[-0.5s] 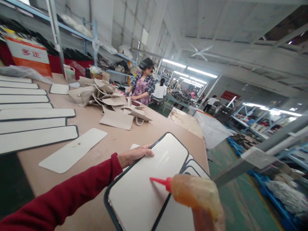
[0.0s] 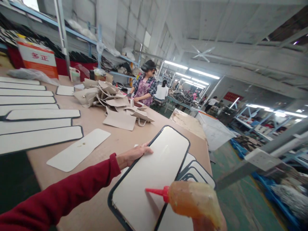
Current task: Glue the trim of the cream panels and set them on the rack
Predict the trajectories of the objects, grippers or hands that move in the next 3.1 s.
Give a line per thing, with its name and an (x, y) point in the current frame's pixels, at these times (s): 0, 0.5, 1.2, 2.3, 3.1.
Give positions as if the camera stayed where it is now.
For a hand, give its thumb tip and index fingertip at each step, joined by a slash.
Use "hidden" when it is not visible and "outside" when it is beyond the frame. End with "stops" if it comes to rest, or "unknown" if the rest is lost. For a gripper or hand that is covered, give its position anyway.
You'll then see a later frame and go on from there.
cream panel with dark trim: (152, 175) (147, 177) (148, 175) (145, 174) (141, 169)
glue bottle with red nozzle: (190, 199) (192, 197) (195, 194) (203, 169) (213, 165)
left hand: (153, 153)/(158, 143) (151, 154)/(155, 145) (149, 153)/(154, 144) (147, 152)/(150, 144) (141, 150)/(144, 143)

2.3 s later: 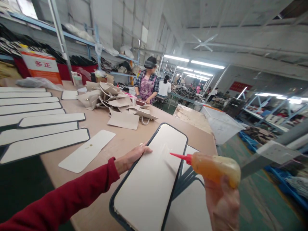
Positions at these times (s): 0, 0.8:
cream panel with dark trim: (151, 175) (147, 169)
glue bottle with red nozzle: (213, 168) (224, 164)
left hand: (152, 152)/(155, 143) (146, 150)/(149, 143)
right hand: (223, 175)/(220, 162) (238, 157)/(229, 150)

